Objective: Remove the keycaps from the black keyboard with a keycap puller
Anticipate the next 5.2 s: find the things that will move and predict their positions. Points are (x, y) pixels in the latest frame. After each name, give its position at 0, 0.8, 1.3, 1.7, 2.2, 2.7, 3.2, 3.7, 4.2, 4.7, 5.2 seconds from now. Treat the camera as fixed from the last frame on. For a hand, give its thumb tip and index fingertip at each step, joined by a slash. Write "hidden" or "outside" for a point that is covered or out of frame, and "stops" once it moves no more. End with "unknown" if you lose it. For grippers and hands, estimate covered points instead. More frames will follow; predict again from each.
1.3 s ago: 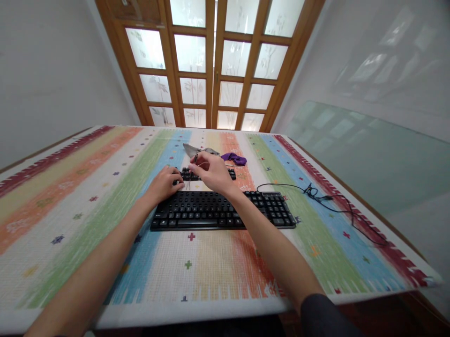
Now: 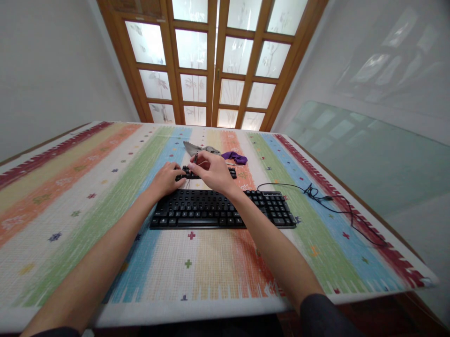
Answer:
metal wire keycap puller: (190, 169) (190, 169) (191, 170) (182, 177) (179, 186) (184, 194) (170, 189) (173, 182) (184, 180) (198, 187) (214, 194)
black keycap: hidden hidden hidden hidden hidden hidden hidden hidden (181, 192) (191, 197) (195, 207)
left hand: (184, 179)/(186, 178) (185, 177)/(186, 175) (182, 179)/(184, 174) (170, 183)/(174, 181) (167, 201)/(173, 202) (168, 203)/(174, 203) (169, 202)/(165, 208) (169, 204)/(173, 205) (172, 204)/(178, 199) (185, 211)/(188, 202) (192, 210)/(194, 207)
right hand: (187, 165)/(191, 166) (188, 164)/(191, 166) (189, 165)/(191, 166) (175, 181)/(180, 182) (174, 191)/(179, 190) (179, 200)/(184, 198) (168, 198)/(164, 193) (169, 189)/(172, 189) (180, 182)/(183, 182) (195, 191)/(200, 190) (211, 200)/(212, 200)

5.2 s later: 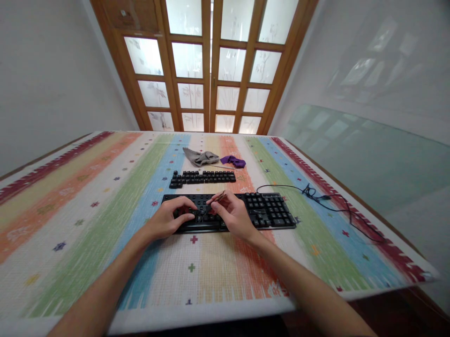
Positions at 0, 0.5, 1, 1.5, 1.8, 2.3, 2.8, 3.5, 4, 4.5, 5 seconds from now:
metal wire keycap puller: (214, 198) (220, 202) (224, 201) (223, 202) (222, 202) (221, 203) (221, 204) (222, 204) (222, 204) (220, 203) (202, 199)
black keycap: (196, 212) (187, 186) stops
left hand: (193, 214)/(196, 211) (187, 192)/(189, 187) (187, 190)/(187, 191) (184, 187)/(184, 188) (186, 187)/(188, 187) (185, 187)/(189, 187) (185, 187)/(188, 189) (185, 188)/(188, 189) (184, 187)/(190, 185) (172, 190)/(176, 189) (179, 201)/(181, 202)
right hand: (211, 203)/(213, 204) (218, 208)/(218, 207) (220, 206)/(221, 205) (220, 207)/(221, 206) (219, 208)/(220, 207) (218, 210)/(219, 208) (217, 210)/(219, 209) (217, 210)/(219, 209) (217, 210)/(219, 209) (217, 210)/(217, 209) (199, 208)/(199, 206)

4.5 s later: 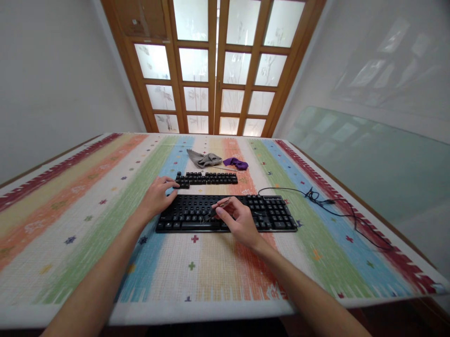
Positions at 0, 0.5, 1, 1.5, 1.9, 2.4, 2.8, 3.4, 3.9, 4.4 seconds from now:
metal wire keycap puller: (220, 203) (203, 199) (198, 196) (196, 196) (198, 197) (199, 202) (201, 204) (196, 197) (179, 197) (185, 191)
left hand: (175, 190)/(179, 189) (181, 201)/(183, 202) (181, 200)/(184, 199) (184, 197)/(186, 182) (184, 191)/(186, 179) (184, 189)/(187, 187) (185, 187)/(188, 188) (182, 192)/(184, 193) (180, 199)/(180, 204) (182, 198)/(183, 201)
right hand: (217, 210)/(217, 209) (200, 207)/(200, 206) (193, 202)/(197, 202) (193, 204)/(195, 202) (193, 204)/(196, 202) (195, 207)/(196, 205) (197, 209)/(198, 207) (192, 204)/(194, 203) (176, 208)/(181, 208) (181, 196)/(183, 196)

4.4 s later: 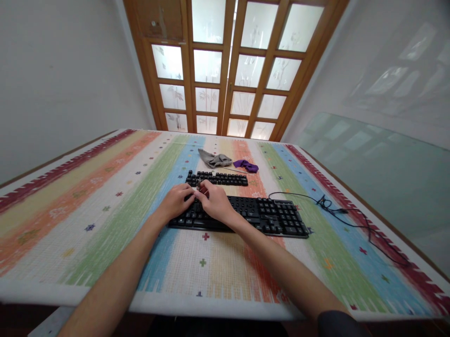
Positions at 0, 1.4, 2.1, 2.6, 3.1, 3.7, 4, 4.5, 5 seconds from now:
metal wire keycap puller: (199, 189) (200, 189) (216, 184) (227, 192) (233, 196) stops
black keycap: hidden hidden (212, 194) (217, 204) (221, 210) (217, 210) (217, 209) (212, 200) (207, 186)
left hand: (195, 195)/(195, 199) (194, 195)/(196, 197) (206, 199)/(206, 196) (212, 209)/(213, 204) (217, 215)/(216, 211) (215, 213)/(214, 210) (216, 213)/(217, 208) (211, 203)/(210, 201) (205, 189)/(206, 187)
right hand: (195, 194)/(197, 194) (200, 190)/(199, 191) (215, 186)/(217, 187) (225, 196)/(225, 196) (232, 200)/(232, 202) (232, 200)/(232, 201) (232, 200)/(232, 201) stops

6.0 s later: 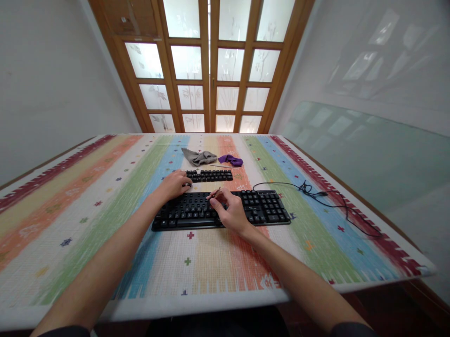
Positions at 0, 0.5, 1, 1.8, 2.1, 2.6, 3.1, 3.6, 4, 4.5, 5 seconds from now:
metal wire keycap puller: (213, 195) (214, 195) (213, 195) (202, 197) (194, 196) (184, 193) (188, 186) (193, 180) (201, 185) (212, 196) (216, 196)
black keycap: hidden hidden hidden hidden hidden hidden hidden (191, 191) (197, 196) (204, 207) (205, 209)
left hand: (189, 187)/(191, 187) (187, 185)/(190, 185) (186, 186)/(190, 184) (180, 200)/(182, 200) (180, 202)/(182, 203) (180, 203)/(183, 203) (179, 203)/(182, 204) (179, 202)/(184, 195) (192, 212)/(196, 192) (202, 219)/(202, 208) (202, 221)/(200, 210)
right hand: (210, 200)/(211, 200) (210, 200)/(211, 199) (211, 200)/(211, 200) (199, 204)/(201, 203) (191, 202)/(194, 203) (181, 198)/(183, 198) (184, 190)/(187, 192) (191, 185)/(193, 186) (197, 191)/(200, 190) (216, 201)/(216, 201) (220, 202)/(220, 200)

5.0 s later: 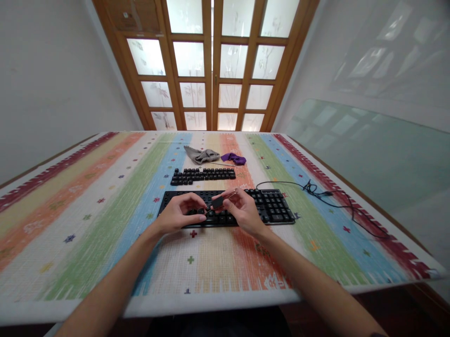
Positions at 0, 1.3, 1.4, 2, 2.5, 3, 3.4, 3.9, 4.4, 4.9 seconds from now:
metal wire keycap puller: (220, 195) (225, 200) (225, 200) (228, 196) (234, 201) (231, 205) (230, 207) (230, 205) (228, 205) (224, 205)
black keycap: (208, 208) (206, 207) (205, 207) (201, 186) (198, 183) (195, 183) (196, 182) (195, 181) (195, 180) hidden
left hand: (206, 219)/(203, 208) (206, 212)/(207, 206) (205, 210)/(206, 204) (201, 189)/(201, 184) (197, 186)/(200, 185) (195, 186)/(197, 187) (196, 185)/(198, 187) (196, 184)/(198, 184) (193, 184)/(198, 177) (196, 194)/(197, 194)
right hand: (224, 201)/(224, 199) (218, 206)/(218, 201) (218, 206)/(218, 201) (222, 202)/(222, 198) (225, 204)/(224, 206) (223, 209)/(223, 212) (220, 211)/(220, 214) (221, 210)/(220, 213) (222, 208)/(219, 205) (215, 208)/(217, 205)

